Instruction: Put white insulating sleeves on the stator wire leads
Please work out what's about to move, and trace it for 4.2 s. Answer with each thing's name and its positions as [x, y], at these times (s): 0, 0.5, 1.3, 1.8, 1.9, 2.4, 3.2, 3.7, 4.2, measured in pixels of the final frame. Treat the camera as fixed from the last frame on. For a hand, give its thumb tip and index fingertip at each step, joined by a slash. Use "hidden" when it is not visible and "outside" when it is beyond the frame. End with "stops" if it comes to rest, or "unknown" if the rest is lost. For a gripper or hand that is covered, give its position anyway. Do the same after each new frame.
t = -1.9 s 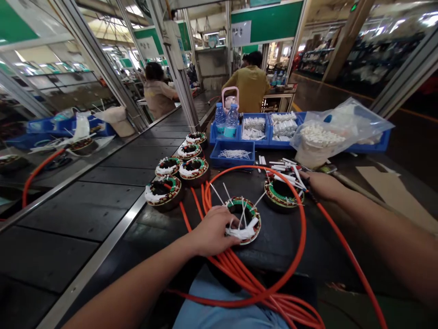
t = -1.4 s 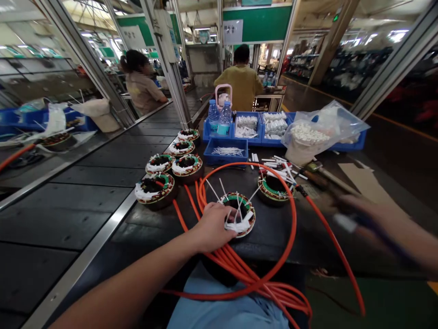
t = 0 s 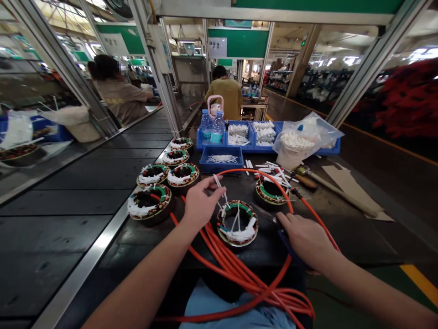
large blue-handled scissors: [281, 229] [257, 216] [256, 214] [257, 213] [257, 212] [256, 216] [276, 234] [279, 237] [276, 234]
bunch of white tie ends: [220, 187] [222, 196] [221, 198] [219, 199] [220, 200] [214, 203] [234, 222] [226, 223] [215, 220]
left hand: [226, 189]/[225, 179] [224, 198]/[228, 198] [222, 197]/[225, 197] [222, 197]/[225, 197] [223, 197]/[226, 197] [215, 203]/[218, 197] [242, 222]/[242, 225] [235, 220]/[232, 222] [221, 213]/[219, 214]
right hand: [286, 226]/[277, 218] [261, 206]/[255, 206] [260, 206]/[253, 204] [261, 203]/[254, 201] [257, 203]/[252, 202] [258, 208]/[250, 207] [283, 227]/[277, 229] [284, 231]/[277, 233] [281, 230]/[272, 228]

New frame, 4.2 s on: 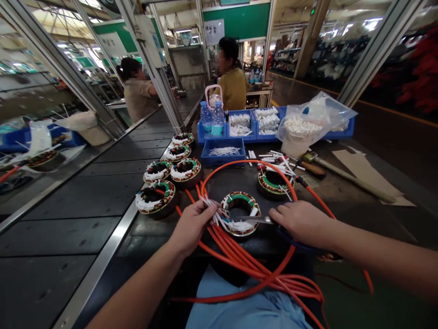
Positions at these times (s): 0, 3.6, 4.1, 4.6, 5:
wound stator with orange cable: [240, 214] [143, 231] [192, 210] [189, 202] [189, 199]
large blue-handled scissors: [278, 224] [351, 177] stops
left hand: [219, 206]/[219, 207] [85, 245]/[131, 211] [148, 216]/[175, 208] [182, 202]/[183, 211] [255, 211]/[260, 195]

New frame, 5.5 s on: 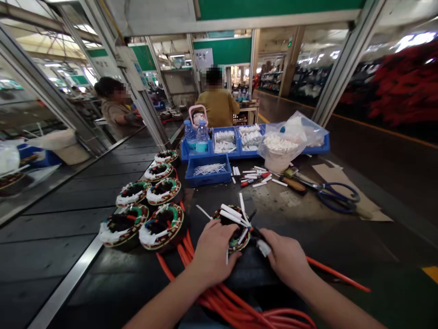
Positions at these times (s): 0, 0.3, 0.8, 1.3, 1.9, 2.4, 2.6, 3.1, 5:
wound stator with orange cable: [231, 228] [224, 233] [220, 230] [222, 229] [224, 235] [224, 235] [225, 235] [225, 234] [224, 238]
thin white tie strip: hidden hidden hidden hidden [256, 271] [257, 275] [251, 268] [241, 246] hidden
left hand: [241, 252]/[243, 231] [234, 254]/[241, 236] [233, 252]/[238, 241] [230, 248]/[238, 244] [203, 256]/[200, 231] [218, 266]/[220, 241] [232, 262]/[226, 240] [224, 239]/[235, 237] [220, 269]/[214, 251]
right hand: [268, 241]/[259, 232] [256, 243]/[247, 227] [244, 241]/[234, 244] [289, 152]/[285, 148] [293, 323]/[286, 320] outside [277, 307]/[264, 303] [245, 259]/[252, 251] [357, 319]/[347, 293]

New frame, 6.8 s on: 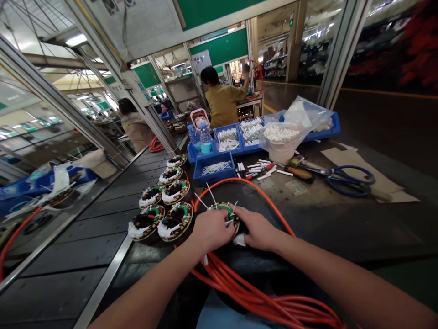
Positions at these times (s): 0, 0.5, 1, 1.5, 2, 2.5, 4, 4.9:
short white insulating sleeve: hidden hidden hidden hidden hidden hidden [239, 176] [219, 251]
left hand: [232, 221]/[226, 223] [232, 226]/[228, 230] [226, 244]/[223, 228] [226, 245]/[226, 224] [207, 245]/[213, 240] [217, 252]/[220, 247] [224, 250]/[223, 231] [226, 249]/[225, 224]
right hand: [247, 236]/[229, 206] [243, 236]/[229, 208] [249, 234]/[232, 214] [235, 227]/[231, 229] [238, 226]/[232, 227] [240, 221]/[236, 223] [242, 176]/[243, 175] [232, 272]/[222, 260]

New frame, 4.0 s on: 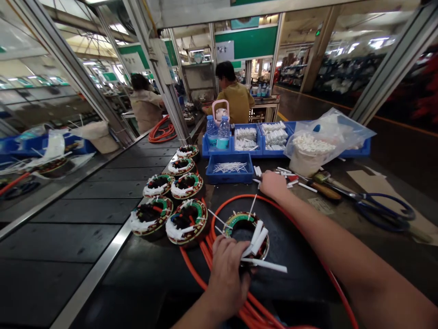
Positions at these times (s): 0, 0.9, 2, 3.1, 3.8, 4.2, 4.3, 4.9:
short white insulating sleeve: [258, 181] [248, 273] hidden hidden hidden hidden hidden hidden
left hand: [245, 266]/[250, 245] [247, 266]/[250, 236] [248, 260]/[251, 237] [257, 262]/[263, 244] [261, 266]/[257, 243] [262, 272]/[262, 243] [258, 269]/[262, 243] [260, 266]/[265, 244]
right hand: [262, 182]/[262, 181] [268, 306]/[250, 284] [281, 276]/[268, 265] [269, 242]/[264, 243] [318, 164]/[314, 153] [329, 152]/[327, 145] [330, 172]/[329, 163] outside

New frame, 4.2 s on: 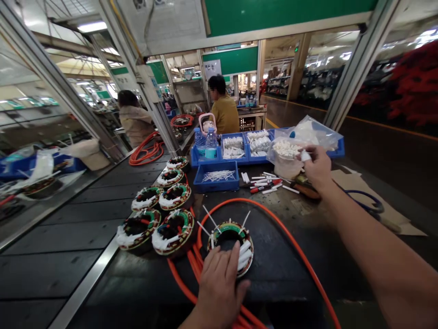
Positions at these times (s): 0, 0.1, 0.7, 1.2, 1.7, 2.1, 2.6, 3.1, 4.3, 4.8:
thin white tie strip: hidden hidden [272, 299] [270, 306] [258, 292] [264, 289] [257, 261] [257, 266] hidden [233, 235]
left hand: [244, 275]/[242, 247] [240, 273]/[243, 247] [241, 270]/[245, 248] [241, 270]/[243, 247] [241, 269]/[242, 243] [241, 268]/[242, 243] [241, 268]/[247, 249] [241, 269]/[250, 255] [251, 270]/[238, 267] [240, 283]/[232, 267]
right hand: [302, 157]/[300, 151] [301, 175]/[299, 167] outside outside outside outside [255, 280]/[261, 266] [259, 279]/[265, 267] [240, 245]/[242, 249] [255, 212]/[251, 209]

